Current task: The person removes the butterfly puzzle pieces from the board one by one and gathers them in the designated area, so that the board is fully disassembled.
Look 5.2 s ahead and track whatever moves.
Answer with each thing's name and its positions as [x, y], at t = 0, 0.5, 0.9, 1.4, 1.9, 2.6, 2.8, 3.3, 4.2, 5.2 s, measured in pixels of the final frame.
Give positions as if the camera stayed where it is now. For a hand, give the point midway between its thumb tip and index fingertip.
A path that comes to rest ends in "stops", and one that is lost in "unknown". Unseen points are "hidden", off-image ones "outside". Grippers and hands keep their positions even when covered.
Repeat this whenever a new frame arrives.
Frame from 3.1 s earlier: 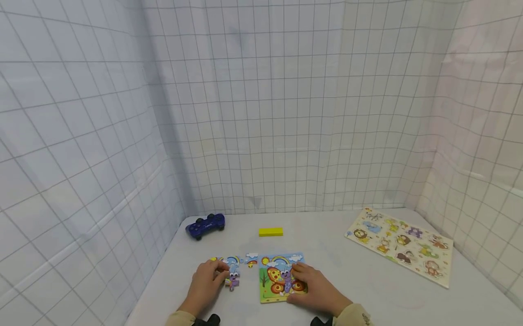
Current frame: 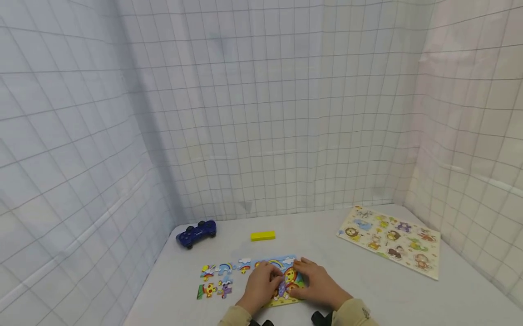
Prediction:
yellow wing puzzle piece: [293, 275] [293, 275] [293, 275] [291, 274] [281, 272] [242, 272] [243, 277] stops
left hand: [274, 278] [274, 277] [275, 277] [275, 274] [264, 271] [225, 274] [227, 279] [228, 282] [228, 282] [256, 297]

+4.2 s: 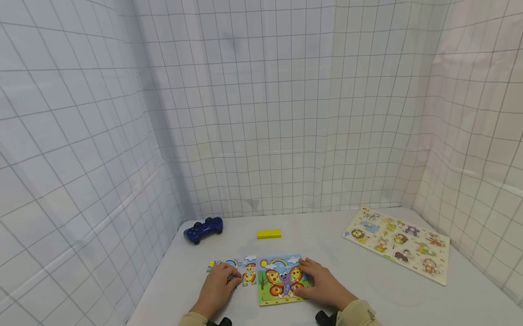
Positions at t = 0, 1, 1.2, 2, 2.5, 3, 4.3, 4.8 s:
green corner puzzle piece with orange wing edge: [268, 296] [268, 296] [268, 296] [272, 295] [271, 292] [269, 290] [208, 310] [207, 310]
left hand: [233, 278] [261, 295] [261, 293] [261, 292] [262, 293] [260, 289] [198, 304] [198, 303]

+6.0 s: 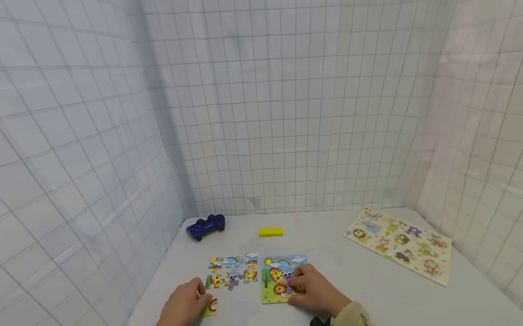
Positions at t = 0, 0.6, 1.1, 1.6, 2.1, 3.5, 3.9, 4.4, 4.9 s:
left hand: [203, 295] [271, 289] [271, 291] [272, 291] [272, 291] [272, 289] [272, 290] [272, 289] [267, 288]
right hand: [277, 293] [278, 293] [281, 290] [287, 291] [287, 293] [289, 294] stops

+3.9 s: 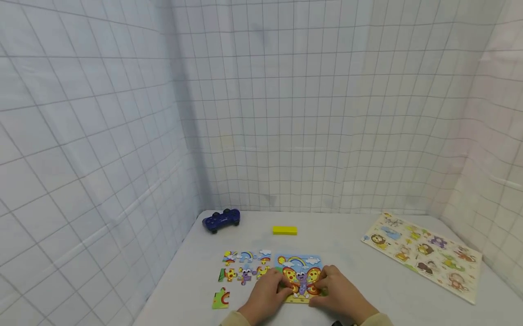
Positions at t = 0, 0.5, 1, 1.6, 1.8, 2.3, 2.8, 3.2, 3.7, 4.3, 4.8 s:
purple butterfly body puzzle piece: [301, 292] [301, 292] [297, 292] [243, 282] [244, 292] stops
left hand: [283, 289] [284, 288] [279, 287] [227, 284] [226, 291] [225, 295] [225, 295] [225, 294] [226, 291] [290, 292] [299, 288]

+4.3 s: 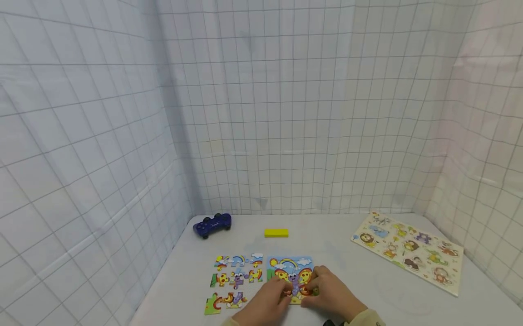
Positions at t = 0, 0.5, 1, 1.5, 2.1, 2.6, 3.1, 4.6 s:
green corner puzzle piece with round orange wing: [306, 292] [306, 292] [306, 292] [306, 292] [309, 292] [308, 291] [268, 286] [256, 295]
left hand: [283, 294] [292, 289] [291, 287] [293, 286] [294, 287] [295, 286] [257, 282] [246, 292]
right hand: [294, 300] [295, 299] [295, 284] stops

